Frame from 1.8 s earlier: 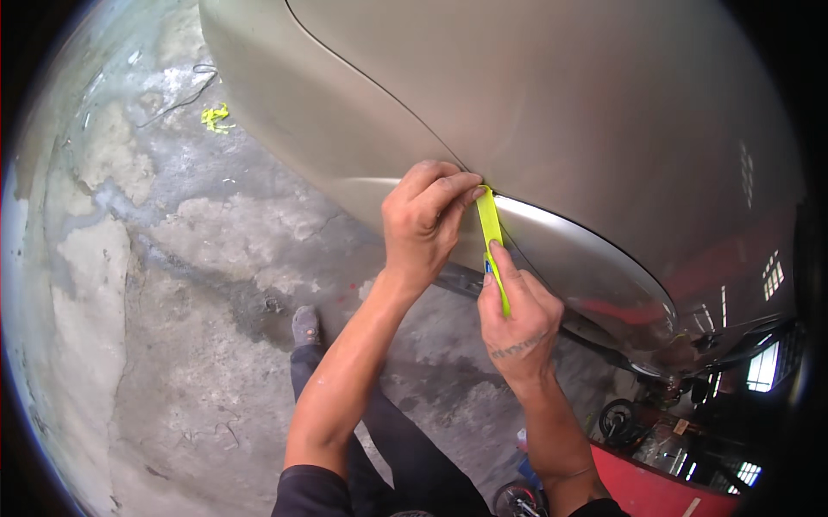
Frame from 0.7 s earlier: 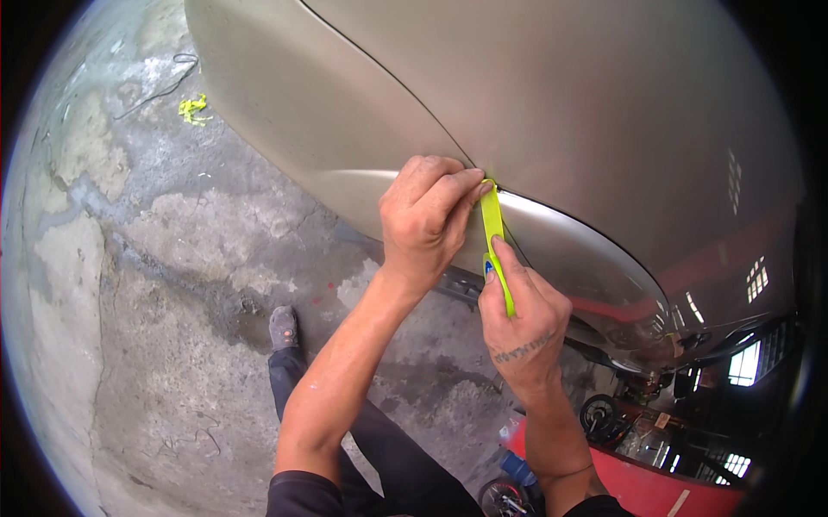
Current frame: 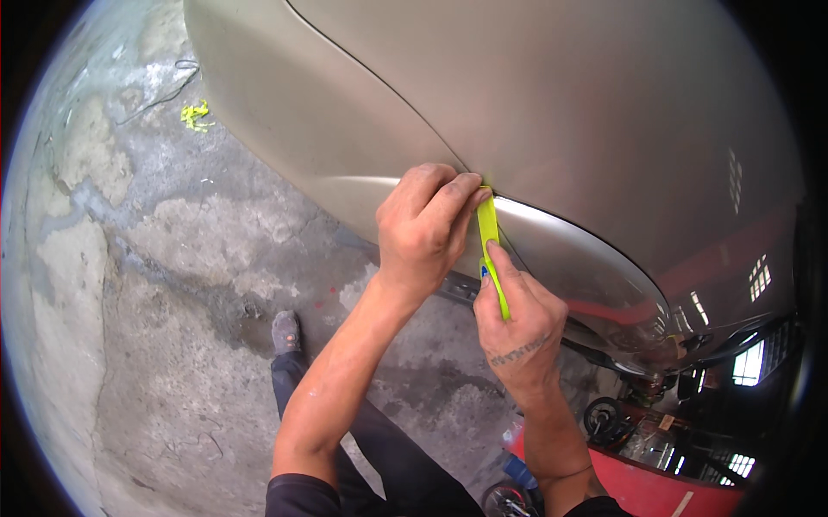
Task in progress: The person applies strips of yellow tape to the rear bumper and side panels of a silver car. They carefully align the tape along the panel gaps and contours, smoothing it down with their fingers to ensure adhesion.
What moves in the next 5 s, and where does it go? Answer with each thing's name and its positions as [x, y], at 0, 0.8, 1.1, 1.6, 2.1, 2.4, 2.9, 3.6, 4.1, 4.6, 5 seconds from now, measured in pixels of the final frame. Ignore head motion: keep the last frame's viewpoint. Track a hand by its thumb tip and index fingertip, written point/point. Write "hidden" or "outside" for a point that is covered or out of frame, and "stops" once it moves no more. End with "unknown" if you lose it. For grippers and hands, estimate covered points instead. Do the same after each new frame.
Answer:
roll of yellow tape: [494, 287] [492, 285] [488, 285] [492, 281] [493, 279] [493, 278] [489, 280] [486, 287] [482, 290] [485, 290] [468, 264]
left hand: [481, 191]/[475, 179] [478, 194]/[474, 176] [474, 200]/[467, 205] [469, 219]/[461, 214] [465, 204]/[457, 201] [467, 203]/[443, 212] [473, 212]/[469, 201] [471, 194]/[451, 188] [478, 197]/[454, 197] [478, 206]/[458, 207] [472, 206]/[451, 215]
right hand: [487, 282]/[492, 242] [484, 282]/[490, 241] [484, 283]/[494, 235] [484, 283]/[508, 228] [488, 277]/[515, 223] [488, 275]/[516, 223] [488, 275]/[513, 224] [477, 285]/[494, 239] [476, 289]/[488, 246] [475, 288]/[492, 243] [466, 292]/[475, 246]

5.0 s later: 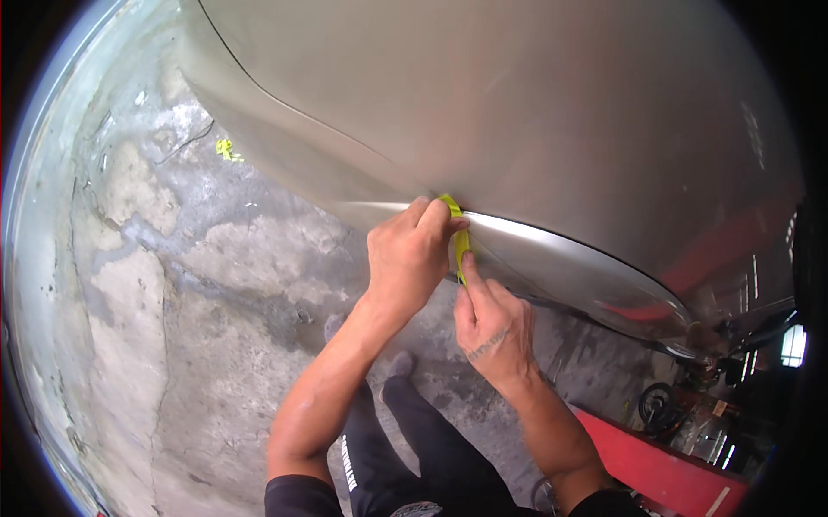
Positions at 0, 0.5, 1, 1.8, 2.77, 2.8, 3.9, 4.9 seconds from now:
roll of yellow tape: [462, 271] [467, 266] [471, 269] [453, 382] [581, 398] [579, 401] [580, 342] [563, 325]
left hand: [459, 221]/[436, 233] [464, 214]/[445, 216] [460, 222]/[437, 224] [429, 209]/[420, 211] [488, 408]/[486, 401] [481, 410]/[480, 404] [583, 341]/[569, 332] [568, 315]/[566, 313]
right hand: [463, 296]/[466, 255] [469, 294]/[474, 251] [465, 293]/[471, 246] [453, 372]/[463, 335] [586, 397]/[579, 392] [585, 397]/[578, 395] [583, 345]/[578, 344] [567, 322]/[564, 320]

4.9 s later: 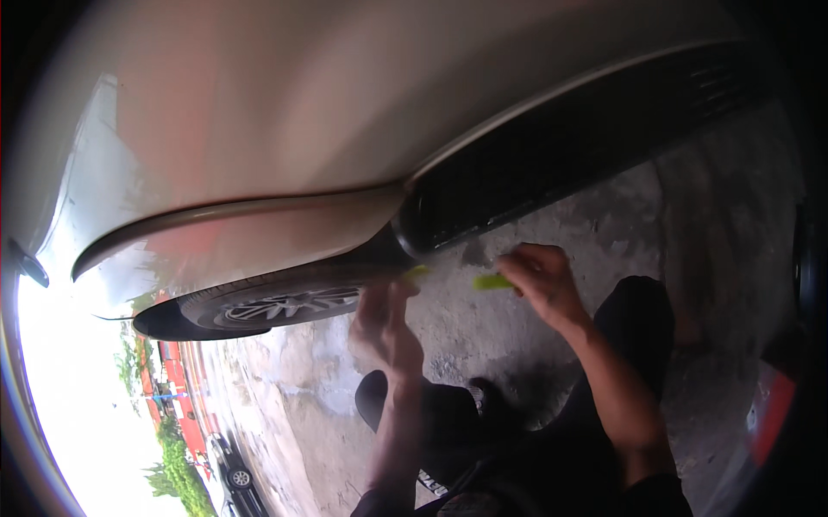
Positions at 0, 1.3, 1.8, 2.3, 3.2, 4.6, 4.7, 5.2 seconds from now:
roll of yellow tape: [495, 280] [434, 208] [426, 207] [429, 211] [429, 212] [440, 212] [438, 212] [433, 210]
short piece of yellow tape: [417, 273] [413, 183] [406, 181] stops
left hand: [399, 287]/[401, 282] [394, 213]/[399, 211] [398, 220]/[400, 192] [394, 221]/[396, 194] [391, 222]/[396, 192] [385, 230]/[393, 202] [386, 230]/[396, 200] [389, 218]/[398, 190]
right hand: [500, 265]/[495, 262] [418, 184]/[413, 172] [410, 185]/[408, 174] [413, 188]/[412, 177] [410, 184]/[407, 176] stops

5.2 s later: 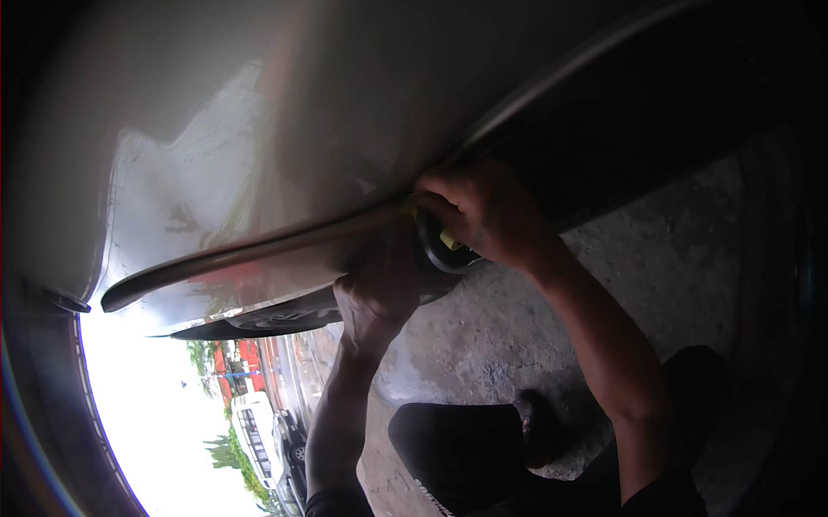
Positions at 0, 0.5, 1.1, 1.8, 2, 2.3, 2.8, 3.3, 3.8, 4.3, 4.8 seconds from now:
roll of yellow tape: [452, 238] hidden hidden [458, 269] [452, 277] [447, 276] [444, 285] [454, 291] [449, 284] [468, 260] [473, 269]
left hand: [402, 247]/[407, 215] [405, 245]/[407, 211] [409, 250]/[410, 213] [422, 250]/[422, 217] [420, 254]/[421, 222] [414, 252]/[416, 220] [412, 256]/[414, 223] [413, 258]/[409, 222] [411, 252]/[408, 213] [413, 242]/[410, 204] [404, 249]/[409, 216]
right hand: [422, 203]/[418, 189] [423, 207]/[419, 195] [424, 212]/[421, 191] [449, 225]/[444, 189] [438, 250]/[420, 217] [432, 246]/[412, 210] [429, 256]/[411, 196] [435, 248]/[417, 196] [427, 241]/[409, 191] [462, 210]/[439, 173] [465, 215]/[445, 193]

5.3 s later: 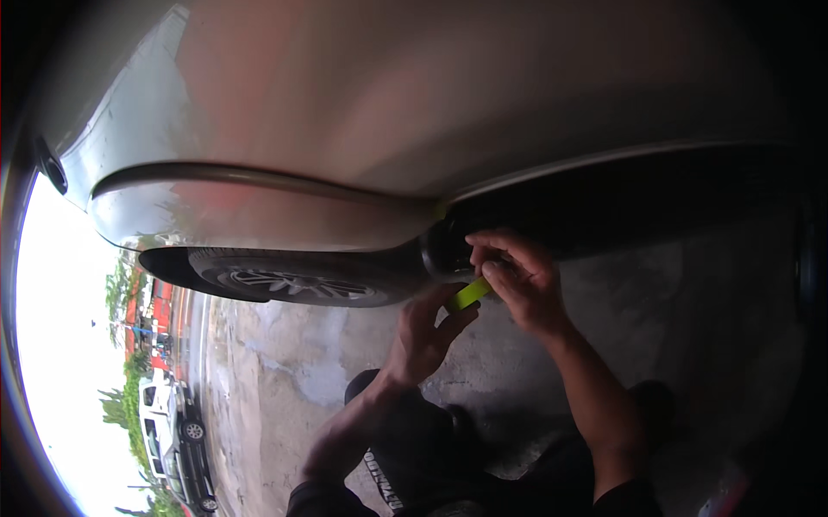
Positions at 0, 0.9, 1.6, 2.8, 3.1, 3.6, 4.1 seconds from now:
roll of yellow tape: [471, 293] [405, 322] [297, 354] [44, 365] [82, 317] [105, 305] [107, 296]
left hand: [471, 311]/[465, 287] [433, 346]/[427, 332] [328, 395]/[315, 369] [43, 384]/[52, 366] [90, 304]/[108, 297] [113, 225]/[127, 238] unknown
right hand: [490, 266]/[473, 243] [434, 326]/[430, 320] [325, 367]/[316, 357] unknown

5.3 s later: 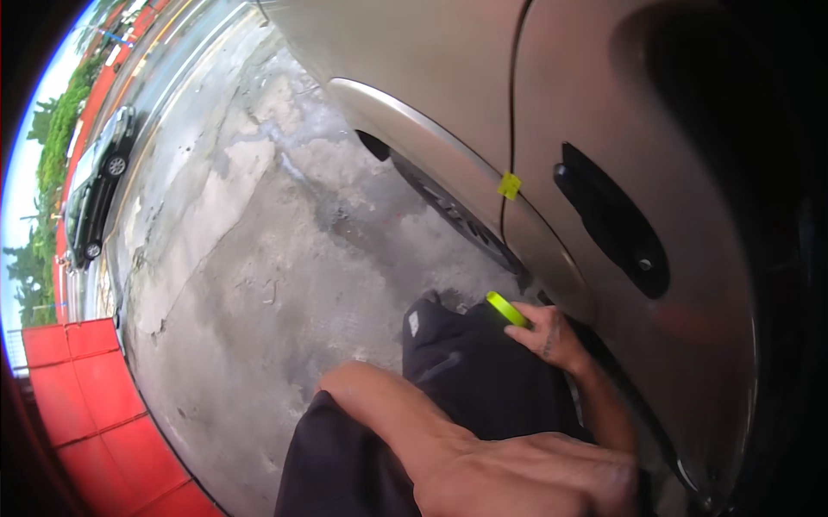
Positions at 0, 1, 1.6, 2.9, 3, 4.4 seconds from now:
roll of yellow tape: [507, 310] [524, 285] [570, 294] [575, 280] [574, 280] [581, 296]
left hand: outside [505, 260]/[502, 260] [496, 210]/[493, 211] [493, 197]/[486, 202] [492, 197]/[486, 202] [477, 196]/[474, 189]
right hand: [506, 331]/[505, 308] [521, 303]/[528, 277] [573, 318]/[582, 289] [578, 299]/[581, 268] [577, 299]/[581, 269] [579, 307]/[575, 285]

